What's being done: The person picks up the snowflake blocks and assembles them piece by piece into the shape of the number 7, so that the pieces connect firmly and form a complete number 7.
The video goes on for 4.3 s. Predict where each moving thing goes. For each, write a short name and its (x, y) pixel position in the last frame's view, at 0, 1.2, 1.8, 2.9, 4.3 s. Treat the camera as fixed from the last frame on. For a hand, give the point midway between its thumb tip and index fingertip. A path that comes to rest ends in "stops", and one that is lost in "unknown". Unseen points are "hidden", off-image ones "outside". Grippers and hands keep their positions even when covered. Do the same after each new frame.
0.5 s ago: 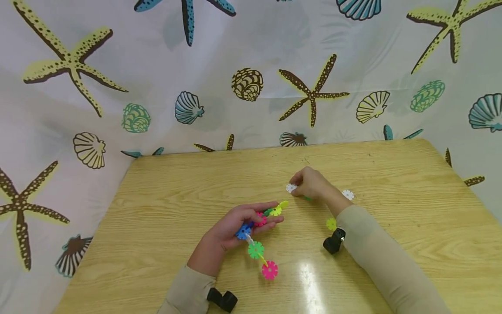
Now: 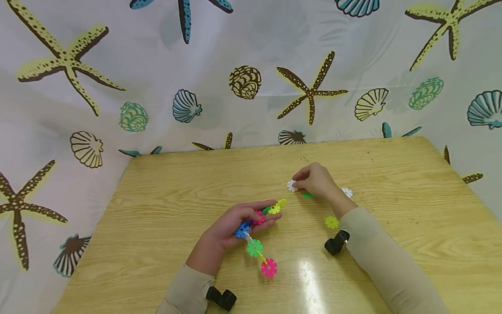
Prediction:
chain of colorful snowflake blocks: (258, 218) (259, 219) (258, 218) (259, 222) (255, 230)
white snowflake block: (292, 186) (296, 191) (292, 195) (289, 198) (285, 205)
right hand: (276, 180) (280, 185) (278, 190) (275, 192) (270, 195)

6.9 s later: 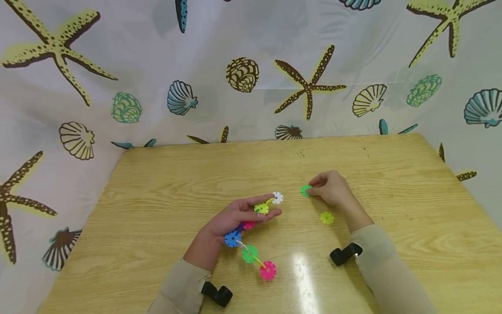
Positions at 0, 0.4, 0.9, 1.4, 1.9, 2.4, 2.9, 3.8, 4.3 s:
green snowflake block: (306, 190) (306, 188) (302, 188) (296, 189) (289, 190) (287, 191) (286, 191) (285, 194) (283, 194)
right hand: (289, 185) (289, 182) (286, 182) (281, 183) (275, 184) (274, 186) (273, 187) (271, 189) (269, 190)

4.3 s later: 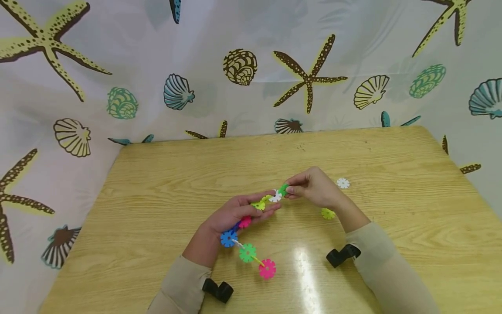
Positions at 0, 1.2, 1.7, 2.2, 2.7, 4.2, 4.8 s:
right hand: (269, 185) (264, 186) (269, 182) (288, 172) (296, 172) (319, 180) (316, 176)

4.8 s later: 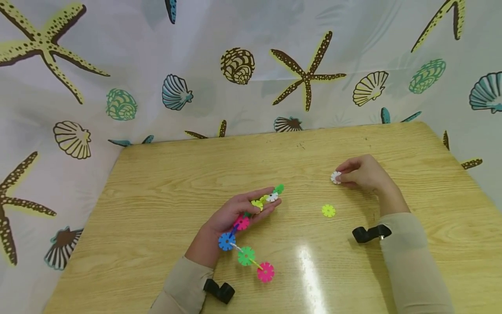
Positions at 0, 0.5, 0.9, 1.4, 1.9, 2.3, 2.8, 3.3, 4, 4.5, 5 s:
white snowflake block: (336, 177) (328, 174) (322, 173) (310, 176) (301, 179) (295, 183) (290, 185) (288, 187) (290, 189) (287, 189) (281, 189)
right hand: (316, 174) (310, 171) (303, 170) (294, 172) (285, 175) (280, 178) (276, 180) (274, 181) (275, 184) (274, 183) (267, 183)

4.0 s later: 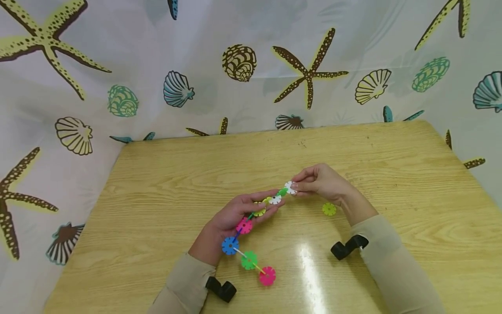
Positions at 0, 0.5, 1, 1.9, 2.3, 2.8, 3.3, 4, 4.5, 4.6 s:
white snowflake block: (291, 188) (288, 187) (282, 187) stops
yellow snowflake block: (329, 208) (329, 208) (329, 208) (329, 208) (329, 208) (329, 208) (330, 206) (330, 201) (323, 197) (322, 196)
right hand: (276, 182) (274, 181) (268, 181) (286, 184) (300, 192) (308, 200) (307, 200) (309, 194) (304, 189) (303, 189)

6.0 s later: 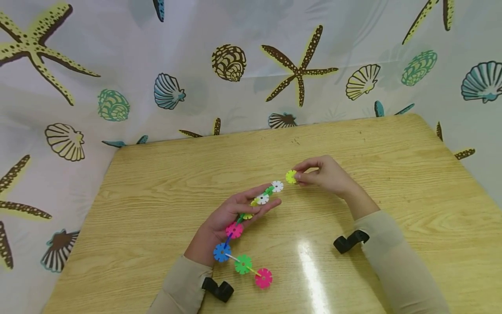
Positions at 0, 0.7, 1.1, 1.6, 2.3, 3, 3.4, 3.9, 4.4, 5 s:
chain of colorful snowflake blocks: (235, 230) (233, 232) (233, 231) (235, 234) (234, 235) (233, 237) (233, 237) (236, 236) (239, 221) (240, 187)
white snowflake block: (263, 199) (262, 200) (263, 200) (265, 204) (265, 202) (264, 204) (264, 204) (267, 202) (270, 191) (277, 173)
green snowflake block: (270, 191) (269, 192) (270, 192) (272, 196) (272, 195) (271, 196) (271, 197) (274, 193) (279, 186) (287, 170)
white snowflake block: (278, 187) (276, 187) (278, 188) (280, 192) (281, 190) (281, 192) (281, 191) (284, 189) (288, 181) (297, 168)
yellow snowflake block: (291, 177) (286, 179) (286, 180) (287, 184) (287, 183) (288, 185) (288, 185) (290, 181) (295, 175) (304, 165)
left hand: (251, 192) (250, 192) (250, 194) (253, 197) (252, 196) (253, 198) (254, 199) (254, 196) (250, 190) (217, 179)
right hand: (278, 173) (272, 174) (272, 175) (273, 181) (274, 182) (275, 183) (275, 184) (275, 182) (279, 176) (287, 167)

